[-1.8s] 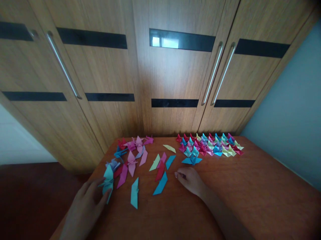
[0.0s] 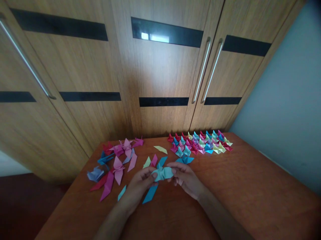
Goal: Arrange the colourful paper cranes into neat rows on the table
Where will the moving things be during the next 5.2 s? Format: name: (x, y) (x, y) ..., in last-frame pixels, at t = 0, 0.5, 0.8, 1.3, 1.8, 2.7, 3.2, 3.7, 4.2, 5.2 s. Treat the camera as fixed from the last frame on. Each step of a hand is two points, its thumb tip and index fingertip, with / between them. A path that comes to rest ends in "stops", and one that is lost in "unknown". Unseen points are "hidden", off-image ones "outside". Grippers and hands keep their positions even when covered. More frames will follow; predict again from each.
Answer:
mint green paper crane: (162, 174) (166, 180) (167, 182) (167, 186) (167, 184) (165, 175) (163, 174) (167, 178) (168, 177) (165, 170)
left hand: (158, 173)/(160, 175) (162, 178)/(162, 178) (163, 178)/(163, 178) (163, 180)/(163, 180) (163, 178)/(162, 178) (158, 174)/(160, 173) (159, 175)/(161, 174) (162, 177)/(166, 179) (164, 177)/(166, 177) (159, 173)/(159, 170)
right hand: (173, 171)/(168, 167) (168, 176)/(169, 175) (166, 178)/(167, 177) (166, 180)/(165, 178) (170, 180)/(169, 179) (173, 167)/(172, 167) (171, 172)/(168, 170) (165, 179)/(166, 176) (166, 174)/(165, 173) (171, 172)/(169, 173)

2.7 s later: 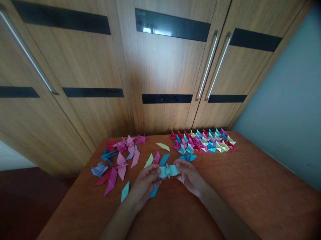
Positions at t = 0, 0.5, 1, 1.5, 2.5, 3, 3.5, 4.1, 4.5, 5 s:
mint green paper crane: (169, 171) (167, 171) (171, 175) (171, 174) (169, 167) (207, 150) (199, 156) (198, 155) (198, 156) (201, 156)
left hand: (162, 170)/(163, 170) (162, 171)/(164, 171) (166, 174)/(169, 175) (167, 174)/(169, 174) (163, 169)/(163, 166) (158, 166)/(161, 168) (160, 169)/(162, 170) (159, 168)/(163, 170) (158, 167)/(161, 169) (149, 162)/(151, 162)
right hand: (177, 164)/(175, 164) (174, 169)/(172, 166) (169, 176)/(169, 173) (170, 171)/(169, 170) (174, 168)/(173, 170) (210, 152)/(214, 157) (204, 157)/(207, 160) (202, 157)/(205, 160) (202, 156)/(205, 159) (177, 171)/(182, 178)

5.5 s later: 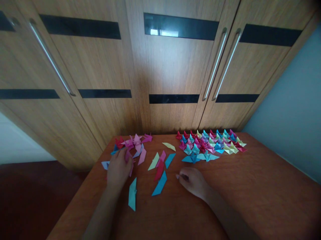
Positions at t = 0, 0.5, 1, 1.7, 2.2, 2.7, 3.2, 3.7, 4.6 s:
light pink paper crane: (129, 160) (135, 162) (157, 159) (166, 166) (166, 166) (163, 163) (163, 164) (163, 164) (165, 167)
left hand: (130, 155)/(128, 148) (131, 155)/(132, 153) (149, 157)/(147, 155) (163, 167)/(164, 170) (163, 167)/(165, 167) (160, 165)/(162, 166) (158, 162)/(159, 164) (160, 163)/(161, 164) (160, 165)/(159, 162)
right hand: (178, 175)/(183, 182) (178, 175)/(184, 181) (173, 162)/(169, 165) (173, 162)/(171, 167) (171, 166)/(170, 168) (173, 162)/(173, 166) (172, 165)/(172, 168) (170, 165)/(166, 167) (168, 167)/(166, 171)

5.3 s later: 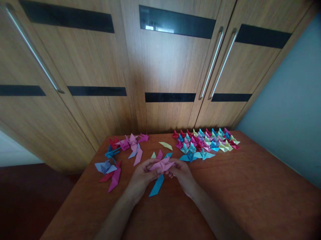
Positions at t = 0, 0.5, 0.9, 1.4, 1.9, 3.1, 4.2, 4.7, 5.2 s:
light pink paper crane: (162, 165) (162, 165) (163, 164) (160, 159) (163, 165) (163, 165) (217, 152) (216, 154) (215, 154)
left hand: (162, 170)/(160, 162) (159, 165)/(160, 166) (157, 166)/(158, 166) (155, 164)/(154, 164) (162, 166)/(162, 171) (162, 167)/(162, 172) (161, 166)/(164, 172) stops
right hand: (167, 167)/(164, 165) (170, 162)/(168, 164) (174, 159)/(172, 156) (176, 158)/(174, 161) (168, 166)/(165, 166) (169, 163)/(167, 167) (223, 154)/(224, 155) (221, 155)/(222, 156) (220, 156)/(222, 157)

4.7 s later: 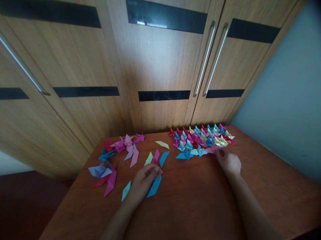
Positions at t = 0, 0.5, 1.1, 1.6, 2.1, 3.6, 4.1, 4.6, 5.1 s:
lavender paper crane: (100, 171) (100, 171) (100, 171) (100, 172) hidden (159, 170) (160, 172) (162, 170) (163, 169)
left hand: (158, 167)/(161, 173) (159, 168)/(162, 173) (147, 163)/(150, 165) (99, 162)/(94, 158) unknown
right hand: (217, 151)/(218, 151) (216, 152)/(218, 153) (192, 152)/(190, 155) (167, 168)/(170, 176) (167, 169)/(168, 176) (166, 170)/(165, 173) (165, 171)/(164, 170) (171, 164)/(167, 162) (174, 162)/(172, 161)

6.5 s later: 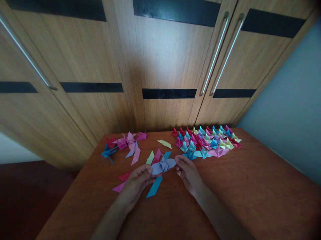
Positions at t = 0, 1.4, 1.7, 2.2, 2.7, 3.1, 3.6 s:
lavender paper crane: (164, 166) (169, 178) (163, 167) (161, 166) (172, 159) (233, 148) (235, 155)
left hand: (153, 170)/(156, 173) (163, 178)/(159, 177) (156, 171)/(153, 170) (155, 170)/(152, 170) (149, 165)/(153, 167) (150, 166)/(154, 169) (152, 168)/(154, 170)
right hand: (176, 160)/(176, 159) (165, 179)/(165, 174) (173, 165)/(171, 160) (167, 173)/(166, 172) (179, 161)/(179, 164) (236, 153)/(238, 154) (237, 157)/(240, 158)

